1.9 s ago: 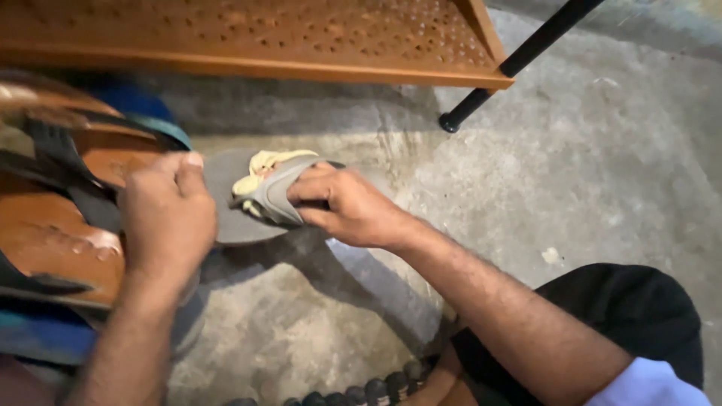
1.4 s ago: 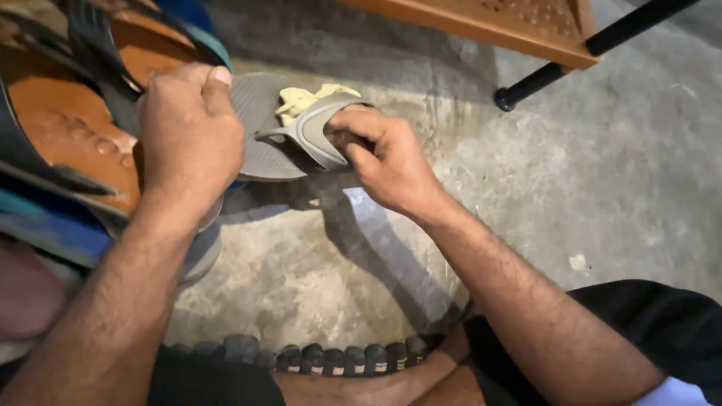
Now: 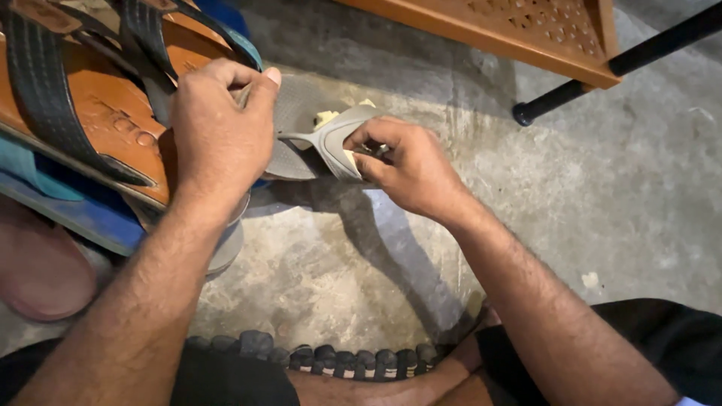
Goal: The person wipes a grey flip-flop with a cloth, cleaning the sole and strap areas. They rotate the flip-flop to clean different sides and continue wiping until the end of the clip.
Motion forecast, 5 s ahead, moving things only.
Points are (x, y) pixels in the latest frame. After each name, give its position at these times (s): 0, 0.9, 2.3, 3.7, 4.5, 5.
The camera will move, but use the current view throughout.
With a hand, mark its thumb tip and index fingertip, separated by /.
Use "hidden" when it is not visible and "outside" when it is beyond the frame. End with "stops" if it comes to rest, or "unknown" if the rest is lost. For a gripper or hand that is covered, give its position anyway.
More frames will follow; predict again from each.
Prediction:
pale yellow cloth: (342, 126) (348, 130) (356, 156) (371, 134) (330, 129) (328, 123)
left hand: (276, 74)/(264, 90) (266, 75)/(255, 94) (261, 71)/(255, 90) (262, 81)/(254, 99) (261, 83)/(250, 95) (264, 84)/(252, 93)
right hand: (359, 166)/(355, 152) (366, 177)/(357, 135) (372, 166)/(354, 141) (388, 153)/(371, 127) (364, 175)/(349, 151) (359, 171)/(350, 151)

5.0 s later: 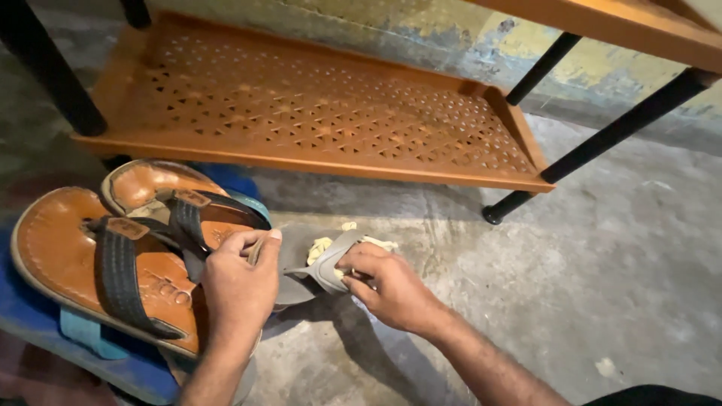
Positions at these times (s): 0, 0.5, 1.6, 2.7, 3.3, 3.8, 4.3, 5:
grey flip-flop: (322, 266) (325, 251) (329, 242) (336, 233) (343, 184) (342, 194) (353, 181) (331, 184)
pale yellow cloth: (327, 249) (359, 257) (376, 251) (395, 236) (455, 166) (370, 189) (318, 221) (329, 232)
left hand: (277, 234)/(269, 239) (279, 236)/(271, 221) (281, 233)/(279, 217) (282, 231)/(276, 205) (255, 218)/(248, 197) (276, 222)/(264, 198) (278, 218)/(263, 191) (256, 220)/(244, 199)
right hand: (356, 284)/(347, 268) (367, 272)/(357, 255) (383, 269)/(379, 238) (407, 233)/(392, 212) (465, 171)/(470, 141) (388, 198)/(376, 177) (356, 234)/(331, 216) (355, 250)/(334, 241)

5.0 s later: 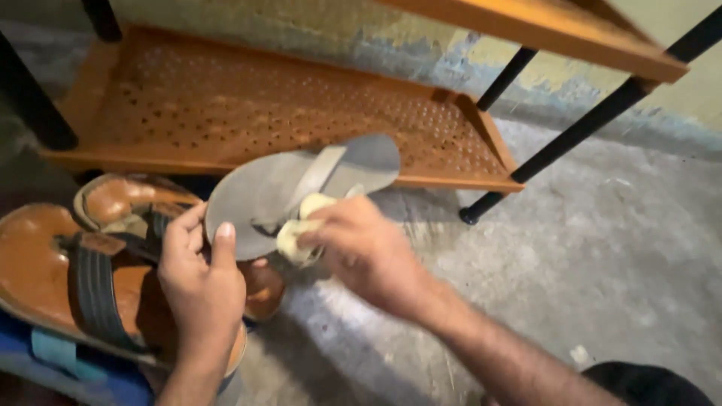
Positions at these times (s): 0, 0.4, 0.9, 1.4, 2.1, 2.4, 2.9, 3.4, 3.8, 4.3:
grey flip-flop: (302, 187) (295, 198) (295, 240) (299, 243) (297, 241) (298, 244) (306, 239) (315, 236) (301, 238) (291, 246)
pale yellow cloth: (302, 235) (326, 205) (356, 235) (355, 218) (345, 234) (345, 240) (295, 257) (285, 267) (347, 234) (308, 216)
left hand: (227, 228)/(213, 208) (220, 221)/(215, 204) (235, 240)/(233, 231) (252, 242)/(248, 237) (255, 249)/(247, 241) (253, 247)/(245, 240) (254, 247)/(254, 240) (262, 249)/(257, 238) (254, 247)/(254, 239) (255, 247)/(252, 232)
right hand: (329, 251)/(308, 243) (352, 220)/(332, 206) (370, 239)/(360, 226) (364, 230)/(359, 213) (344, 247)/(338, 225) (349, 248)/(342, 231) (308, 296)/(292, 258) (308, 299)/(288, 278) (352, 241)/(343, 230) (335, 226)/(324, 201)

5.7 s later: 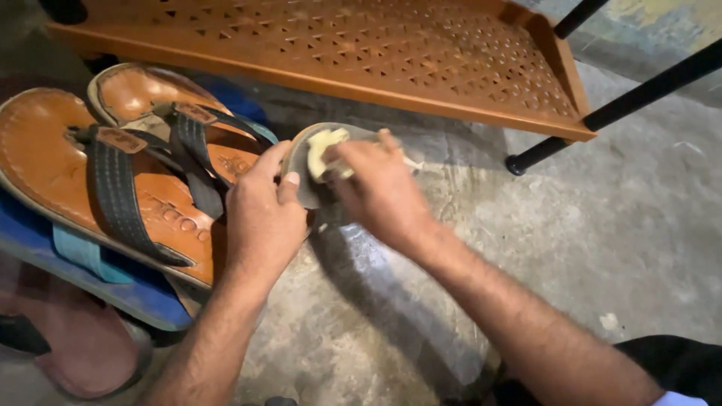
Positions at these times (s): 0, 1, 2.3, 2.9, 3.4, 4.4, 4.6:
grey flip-flop: (333, 167) (342, 177) (333, 189) stops
pale yellow cloth: (326, 152) (360, 147) (343, 175) (395, 172) (381, 175) (397, 172) (342, 178)
left hand: (293, 174)/(291, 143) (292, 175)/(293, 145) (331, 183)/(335, 170) (287, 189)/(272, 166) (296, 203)/(272, 173) (282, 189)/(280, 169) (280, 191)/(274, 170)
right hand: (334, 178)/(327, 156) (381, 146)/(380, 127) (368, 200)/(350, 127) (403, 170)/(405, 154) (369, 206)/(385, 182) (409, 184)/(403, 165) (374, 206)/(360, 190)

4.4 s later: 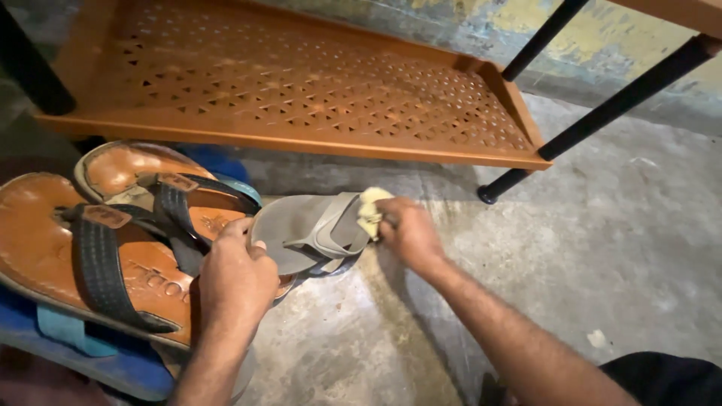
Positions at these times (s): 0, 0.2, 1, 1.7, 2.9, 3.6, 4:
grey flip-flop: (316, 230) (313, 232) (309, 232) (311, 227) (318, 223) (321, 224) (305, 248)
pale yellow cloth: (371, 211) (318, 223) (364, 219) (374, 214) (339, 193) (348, 199) (287, 216)
left hand: (261, 240)/(258, 221) (259, 242)/(252, 223) (251, 236)/(251, 219) (252, 235)/(249, 213) (278, 230)/(275, 195) (281, 231)/(276, 200) (281, 228)/(277, 202)
right hand: (383, 222)/(376, 204) (352, 246)/(337, 232) (375, 228)/(366, 208) (383, 225)/(374, 209) (355, 218)/(331, 211) (358, 206)/(345, 199) (323, 237)/(304, 223)

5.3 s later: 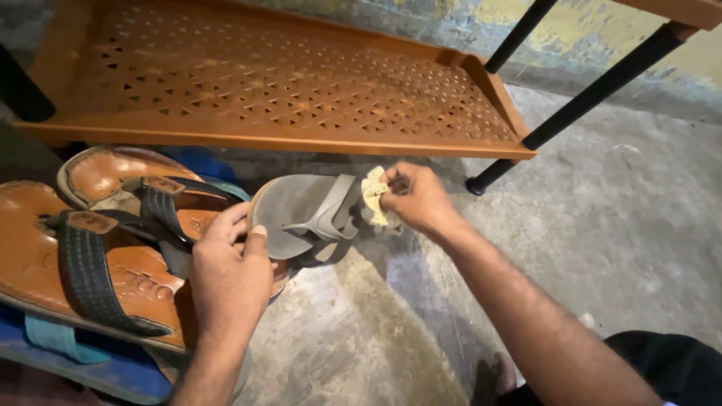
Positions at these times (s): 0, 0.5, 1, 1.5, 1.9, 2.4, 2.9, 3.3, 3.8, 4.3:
pale yellow cloth: (376, 196) (332, 204) (342, 263) (361, 204) (377, 207) (363, 211) (385, 193) (282, 190) (394, 185) (396, 180)
left hand: (261, 225)/(255, 206) (274, 232)/(268, 201) (268, 230)/(262, 202) (263, 229)/(260, 204) (265, 230)/(262, 204) (262, 231)/(259, 206) (249, 228)/(248, 197) (278, 239)/(275, 214) (263, 224)/(264, 195) (266, 229)/(270, 201)
right hand: (383, 200)/(382, 188) (344, 212)/(331, 190) (368, 233)/(350, 231) (364, 216)/(371, 199) (389, 206)/(398, 200) (372, 215)/(375, 202) (390, 193)/(392, 180) (299, 235)/(283, 219) (403, 194)/(402, 187) (404, 183)/(404, 172)

